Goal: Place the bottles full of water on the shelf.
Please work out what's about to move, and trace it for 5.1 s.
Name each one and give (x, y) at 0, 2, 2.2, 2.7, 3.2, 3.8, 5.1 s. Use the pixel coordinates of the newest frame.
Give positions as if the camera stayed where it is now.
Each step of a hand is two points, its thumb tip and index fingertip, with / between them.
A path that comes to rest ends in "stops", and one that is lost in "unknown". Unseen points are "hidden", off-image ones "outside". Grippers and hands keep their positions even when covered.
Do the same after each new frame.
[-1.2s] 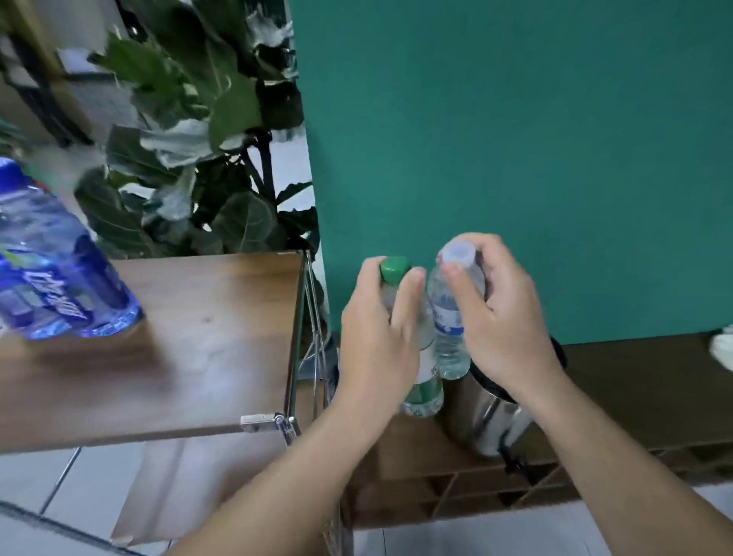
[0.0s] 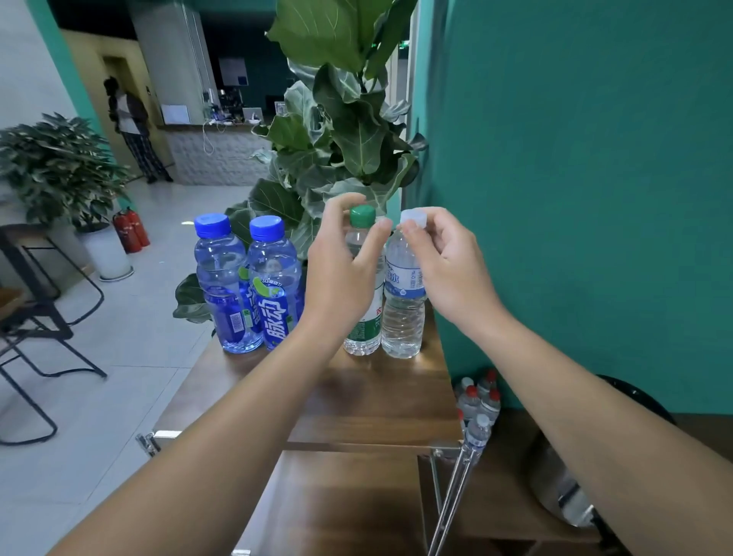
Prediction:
white-capped water bottle with blue label: (404, 287) hidden hidden (412, 270) stops
red-capped water bottle with red label: hidden (459, 433) (468, 442) (520, 424) (579, 377) (239, 330) (201, 326)
white-capped water bottle with blue label: (478, 436) (479, 436) (489, 442) (553, 429) (655, 382) (294, 340) (259, 321)
left hand: (386, 220)/(369, 203) (465, 427)/(465, 418) (474, 432)/(472, 426) (534, 405)/(531, 395) (588, 300)/(597, 288) (234, 239)/(252, 237) (436, 317)/(456, 308)
right hand: (410, 222)/(404, 224) (479, 430)/(479, 417) (492, 434)/(489, 436) (555, 416)/(553, 401) (644, 307)/(627, 301) (288, 259)/(290, 262) (466, 320)/(461, 314)

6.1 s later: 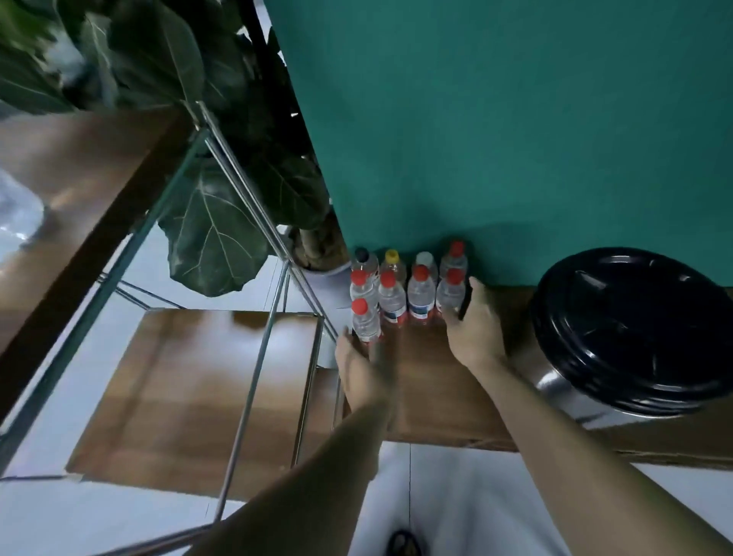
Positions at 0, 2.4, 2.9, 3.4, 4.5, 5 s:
red-capped water bottle with red label: (365, 321) hidden hidden outside stops
red-capped water bottle with red label: (451, 292) hidden hidden hidden outside outside

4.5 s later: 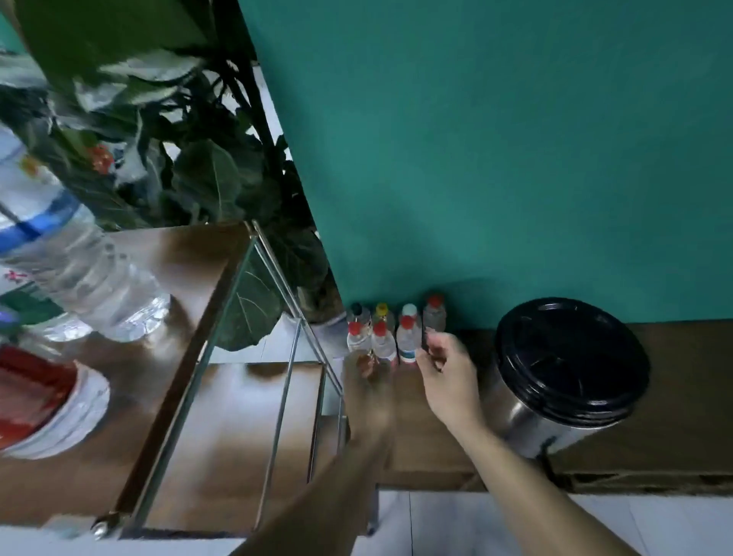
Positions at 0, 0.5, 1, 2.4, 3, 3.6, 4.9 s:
red-capped water bottle with red label: (384, 343) (386, 351) (387, 357) (95, 524) (121, 427) (132, 431) (132, 431)
red-capped water bottle with red and blue label: (408, 339) (409, 348) (410, 354) (120, 537) (149, 428) (158, 418) (158, 418)

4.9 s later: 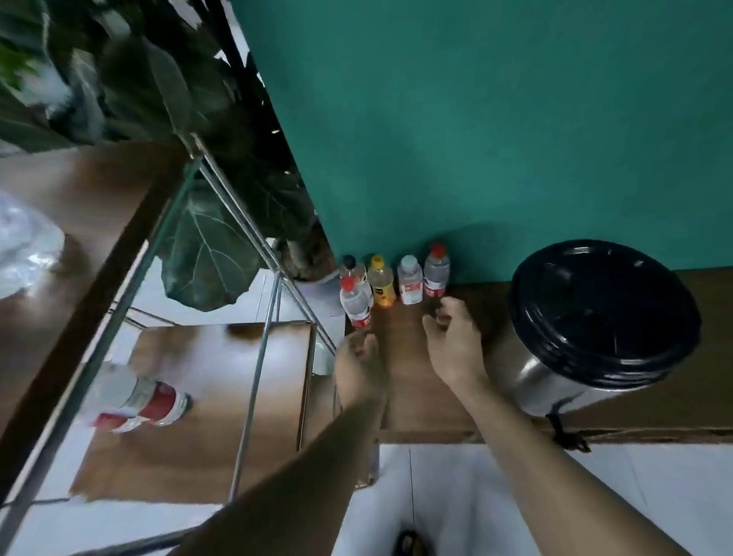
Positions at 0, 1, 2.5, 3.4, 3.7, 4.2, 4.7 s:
red-capped water bottle with red label: (355, 302) (370, 333) (16, 552) (152, 420) (157, 414) stops
red-capped water bottle with red label: (436, 272) (440, 306) (111, 533) (206, 414) (211, 407) stops
left hand: (367, 337)/(374, 338) (364, 320)/(357, 318) outside (120, 405)/(122, 381) (74, 439)/(60, 387) outside (390, 431)/(403, 439)
right hand: (427, 315)/(437, 303) (438, 299)/(441, 290) (46, 551)/(70, 499) (156, 408)/(160, 389) (138, 422)/(148, 389) outside (408, 422)/(404, 403)

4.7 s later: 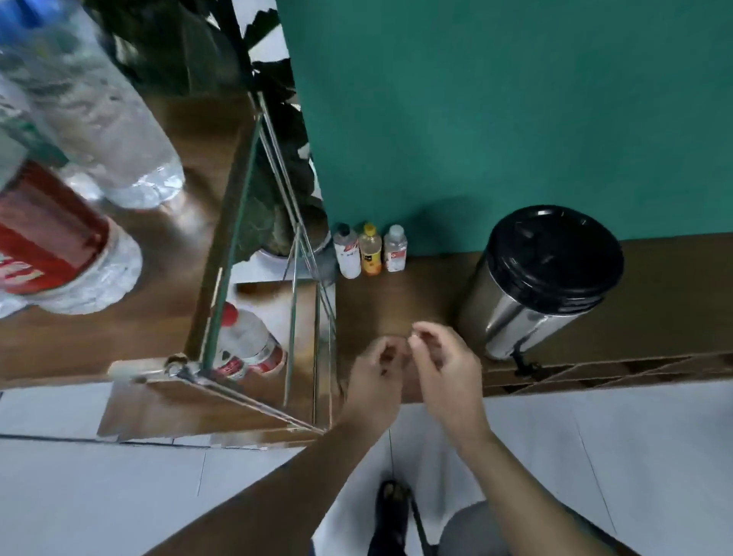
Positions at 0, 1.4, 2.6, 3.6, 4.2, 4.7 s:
black-capped bottle with white label: (347, 252) (359, 270) (280, 501) (44, 437) (14, 443) outside
white-capped bottle with white and red label: (395, 249) (404, 268) (324, 538) (85, 435) (70, 437) (66, 444)
left hand: (401, 351)/(415, 352) (353, 254)/(352, 247) (279, 490)/(283, 461) (40, 410)/(39, 388) (22, 423)/outside (227, 462)/(240, 478)
right hand: (418, 339)/(414, 326) (405, 262)/(410, 254) (330, 516)/(355, 460) (93, 413)/(117, 375) (104, 416)/(119, 366) (261, 465)/(250, 453)

